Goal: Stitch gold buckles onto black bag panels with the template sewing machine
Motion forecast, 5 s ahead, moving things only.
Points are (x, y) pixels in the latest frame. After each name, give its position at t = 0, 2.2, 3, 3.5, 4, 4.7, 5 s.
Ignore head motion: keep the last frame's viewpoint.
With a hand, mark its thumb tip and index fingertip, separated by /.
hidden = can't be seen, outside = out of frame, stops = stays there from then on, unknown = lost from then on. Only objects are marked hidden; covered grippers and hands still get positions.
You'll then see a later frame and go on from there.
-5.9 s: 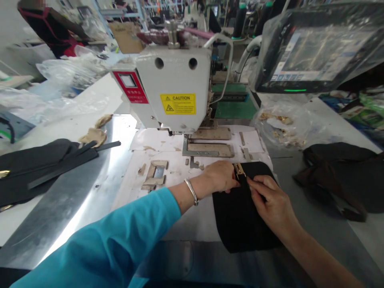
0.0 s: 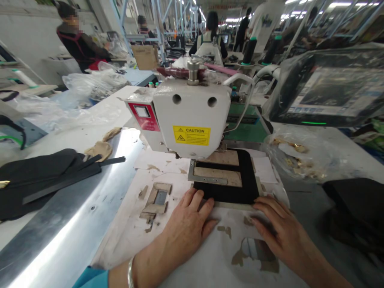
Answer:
black strap: hidden (136, 173) (204, 192) (210, 196) (230, 197) (206, 204) (217, 189)
gold buckle: hidden hidden (287, 157) (263, 198) (253, 198) (241, 197) (244, 197)
left hand: (215, 221)/(213, 201) (148, 172)/(154, 170) (202, 199)/(212, 195) (221, 197)/(222, 198) (244, 203)/(245, 207) (224, 204)/(229, 203) (233, 193)/(233, 188)
right hand: (255, 219)/(251, 209) (282, 150)/(280, 147) (288, 156)/(284, 155) (259, 187)/(249, 184) (242, 210)/(235, 197) (242, 203)/(232, 187) (247, 197)/(238, 194)

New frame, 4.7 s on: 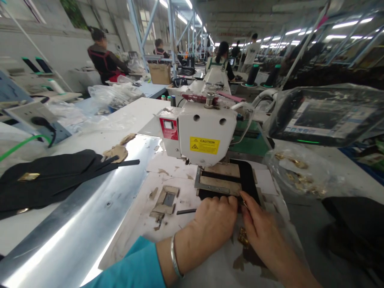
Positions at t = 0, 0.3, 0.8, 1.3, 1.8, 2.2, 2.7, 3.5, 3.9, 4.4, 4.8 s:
black strap: (210, 208) (221, 194) (230, 180) (227, 178) stops
left hand: (227, 209)/(231, 208) (235, 198)/(236, 194) (238, 197)/(230, 175) (235, 193)/(228, 173) (226, 199)/(211, 175) (223, 196)/(214, 175) (236, 198)/(228, 177) (228, 198)/(226, 179) (231, 200)/(223, 179) (222, 197)/(216, 177) (221, 197)/(215, 176)
right hand: (244, 208)/(235, 193) (248, 203)/(240, 201) (237, 179)/(244, 187) (235, 176)/(242, 184) stops

